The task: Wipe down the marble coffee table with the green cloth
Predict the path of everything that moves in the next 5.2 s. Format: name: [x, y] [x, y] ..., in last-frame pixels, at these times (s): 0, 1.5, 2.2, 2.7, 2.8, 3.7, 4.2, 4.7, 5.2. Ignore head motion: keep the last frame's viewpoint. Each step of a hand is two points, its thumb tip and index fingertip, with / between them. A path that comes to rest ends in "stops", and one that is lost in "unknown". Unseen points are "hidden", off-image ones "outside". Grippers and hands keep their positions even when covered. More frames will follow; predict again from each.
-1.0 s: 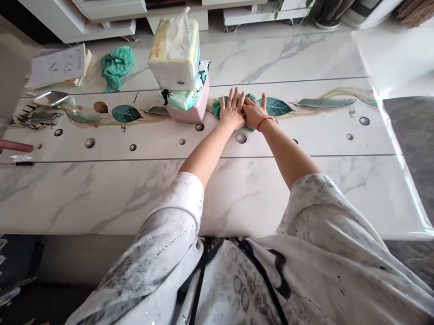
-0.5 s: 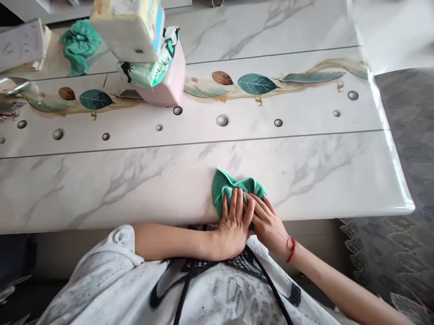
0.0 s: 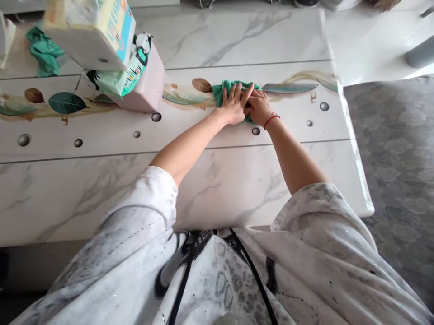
green wiping cloth: [235, 95] [289, 157] [334, 192] [320, 97] [322, 96] [221, 109] [129, 145] [244, 154] [179, 172]
left hand: [247, 114]/[250, 88] [320, 188]/[318, 156] [346, 234]/[370, 212] [329, 104]/[344, 83] [328, 113]/[345, 90] [214, 146]/[219, 116] [161, 174]/[136, 141] [237, 176]/[244, 158] [193, 192]/[188, 169]
right hand: [246, 109]/[238, 98] [302, 167]/[291, 152] [343, 216]/[339, 198] [336, 98]/[328, 91] [336, 105]/[328, 97] [216, 130]/[213, 116] [144, 157]/[137, 147] [236, 167]/[238, 152] [194, 188]/[187, 176]

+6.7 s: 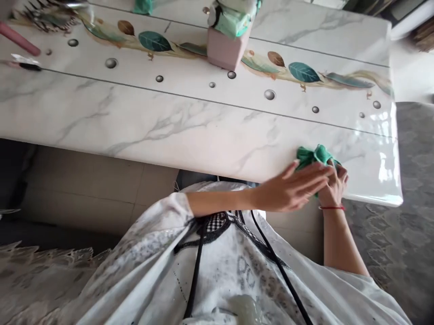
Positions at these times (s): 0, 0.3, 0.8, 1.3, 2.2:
green wiping cloth: [316, 161] [184, 145] [215, 85] [185, 66] [103, 112]
left hand: [301, 197]/[319, 180] [128, 139]/[105, 123] [60, 126]/[34, 125] [48, 135]/[43, 129] [47, 138]/[44, 131]
right hand: [329, 171]/[332, 159] [183, 159]/[179, 136] [209, 89]/[208, 78] [174, 68]/[179, 61] [111, 122]/[102, 113]

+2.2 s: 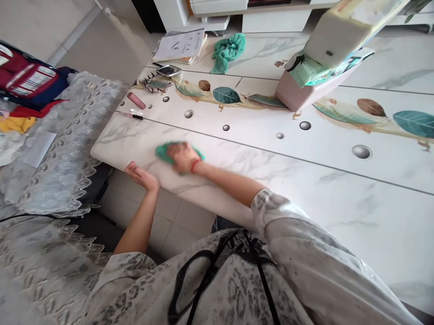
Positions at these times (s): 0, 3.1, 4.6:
green wiping cloth: [175, 153] [323, 159] [229, 97]
right hand: [179, 162]/[173, 153] [334, 171]/[317, 159] [231, 98]/[226, 91]

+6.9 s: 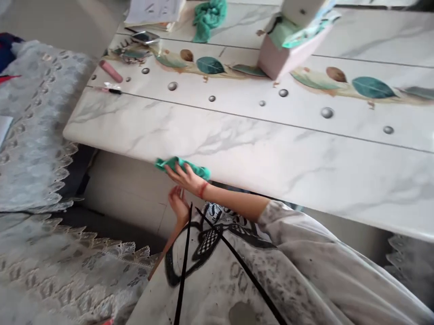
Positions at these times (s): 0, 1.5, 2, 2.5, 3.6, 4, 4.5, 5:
green wiping cloth: [182, 168] hidden [300, 195] hidden [143, 109] [177, 68] [145, 111] [170, 57]
small black-tipped brush: [111, 90] [111, 90] [111, 90] [111, 90] [120, 98] [106, 52] hidden hidden

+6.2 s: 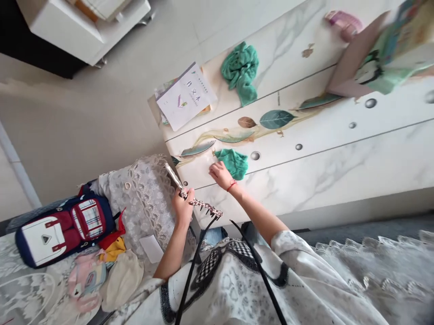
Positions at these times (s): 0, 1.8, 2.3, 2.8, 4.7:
green wiping cloth: [233, 162] [233, 162] [233, 162] [233, 162] [224, 194]
dark toothed headband: hidden [341, 130] [357, 119] [369, 116] [369, 116]
pink cosmetic tube: [213, 165] [382, 119] [371, 108] [378, 108] [378, 108]
right hand: [212, 172]/[211, 173] [367, 124]/[376, 118] [368, 107]/[367, 106] [363, 134]/[351, 137] [216, 201]/[210, 194]

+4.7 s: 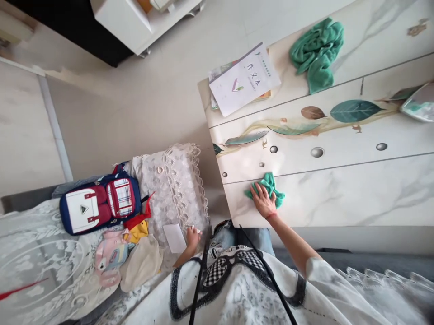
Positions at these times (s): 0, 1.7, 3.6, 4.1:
green wiping cloth: [267, 190] [358, 175] [340, 207] [359, 215]
left hand: [198, 225]/[200, 229] [194, 142]/[193, 137] unknown
right hand: [256, 198]/[247, 189] [339, 158]/[347, 154] [337, 201]/[354, 196] [366, 206]/[380, 222]

